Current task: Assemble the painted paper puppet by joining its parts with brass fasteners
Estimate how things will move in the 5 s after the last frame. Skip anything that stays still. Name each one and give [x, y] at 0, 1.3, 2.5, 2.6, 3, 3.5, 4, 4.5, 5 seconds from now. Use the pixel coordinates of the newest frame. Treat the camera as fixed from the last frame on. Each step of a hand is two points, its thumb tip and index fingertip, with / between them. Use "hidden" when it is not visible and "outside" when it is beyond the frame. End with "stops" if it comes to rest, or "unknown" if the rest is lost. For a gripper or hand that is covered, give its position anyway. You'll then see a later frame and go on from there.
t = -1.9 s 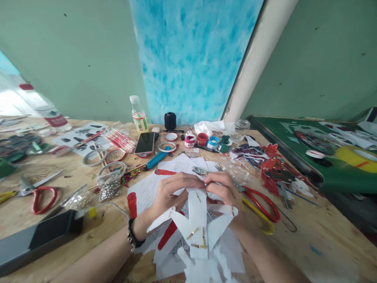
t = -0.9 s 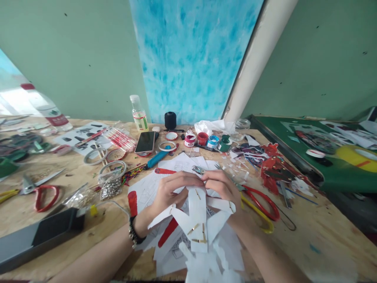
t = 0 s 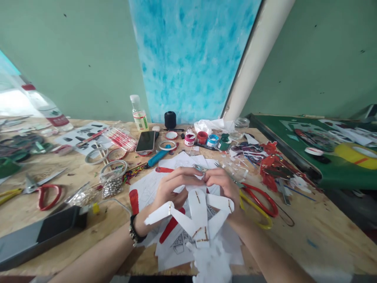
red and blue jointed paper puppet: [200, 222] [199, 216] [195, 196] [196, 180] [190, 155] [188, 157] [186, 154] [188, 151] [183, 148]
left hand: [195, 193]/[205, 187] [191, 189]/[197, 183] [197, 183]/[193, 177] [193, 174]/[190, 173] [194, 173]/[191, 174] [190, 167]/[190, 175] [187, 163]/[192, 170] [182, 160]/[189, 160] [188, 154]/[191, 153]
right hand: [205, 191]/[206, 189] [203, 191]/[203, 186] [200, 181]/[196, 174] [197, 177]/[196, 174] [194, 171]/[197, 175] [192, 173]/[196, 170] [195, 171]/[196, 166] [198, 167]/[197, 164] [199, 166]/[196, 163]

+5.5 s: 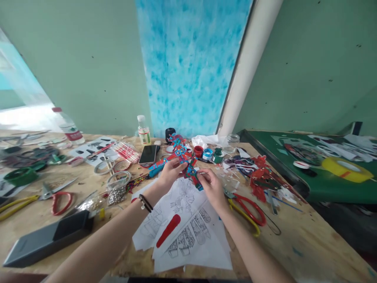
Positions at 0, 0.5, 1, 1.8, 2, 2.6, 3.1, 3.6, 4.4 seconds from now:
red and blue jointed paper puppet: [183, 157] [184, 165] [188, 168] [181, 166] [181, 166] [177, 164] [178, 159] [179, 152] [186, 150]
red and blue paper leg piece: [197, 181] [197, 194] [198, 201] [225, 212] [221, 214] [207, 213] [204, 192] [196, 180] [197, 171]
left hand: [191, 162]/[188, 162] [193, 177]/[186, 182] [194, 180]/[189, 186] [185, 171]/[185, 168] [183, 168]/[185, 167] [183, 169]/[183, 165] [183, 161]/[182, 162] [186, 152]/[182, 157] [194, 155]/[187, 155]
right hand: [198, 173]/[198, 173] [198, 174]/[202, 169] [200, 175]/[204, 164] [222, 194]/[221, 197] [222, 223]/[218, 215] [211, 225]/[201, 204] [200, 182]/[198, 183] [192, 174]/[197, 175] [200, 170]/[200, 167]

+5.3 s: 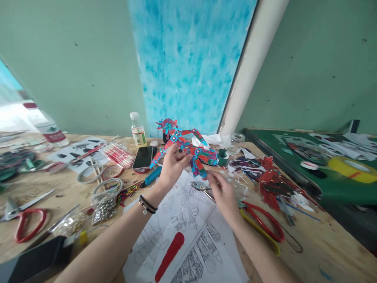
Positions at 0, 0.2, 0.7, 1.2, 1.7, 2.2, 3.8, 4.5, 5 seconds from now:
red and blue jointed paper puppet: [185, 146] [181, 142] [180, 143] [183, 145] [187, 148] [192, 151] [190, 153] [193, 165] [184, 152]
red and blue paper leg piece: [199, 168] [193, 164] [189, 164] [196, 166] [203, 169] [205, 171] [178, 182] [181, 195] [185, 170]
small metal hole punch: [202, 189] [202, 189] [202, 188] [212, 173] [224, 176] [224, 177] [201, 164] [207, 177] [209, 163]
right hand: [208, 175]/[204, 174] [205, 183]/[205, 179] [210, 193]/[206, 189] [211, 177]/[209, 174] [213, 175]/[213, 177] [213, 175]/[214, 178] [190, 165]/[190, 159] [185, 178]/[183, 169] [208, 164]/[210, 164]

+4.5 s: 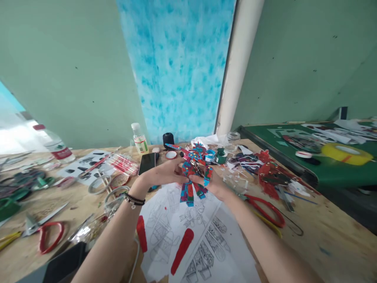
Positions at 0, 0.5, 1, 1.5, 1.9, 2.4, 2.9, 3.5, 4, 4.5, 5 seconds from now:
red and blue jointed paper puppet: [195, 165] [185, 154] [175, 138] [174, 147] [175, 149] [178, 150] [176, 151] [179, 151] stops
red and blue paper leg piece: [187, 193] [188, 171] hidden hidden hidden hidden hidden hidden hidden hidden hidden
small metal hole punch: [207, 172] [208, 161] [203, 170] [195, 166] [195, 166] [195, 166] [195, 167] [199, 165] [199, 165] [200, 168] [202, 168]
right hand: [189, 178]/[186, 170] [208, 163]/[210, 163] [202, 159]/[198, 165] [191, 170]/[189, 178] [192, 170]/[189, 178] [193, 169]/[190, 176] [194, 170]/[189, 177] [196, 168]/[191, 172] [196, 167]/[192, 175] [194, 167]/[193, 180] [196, 166]/[194, 179]

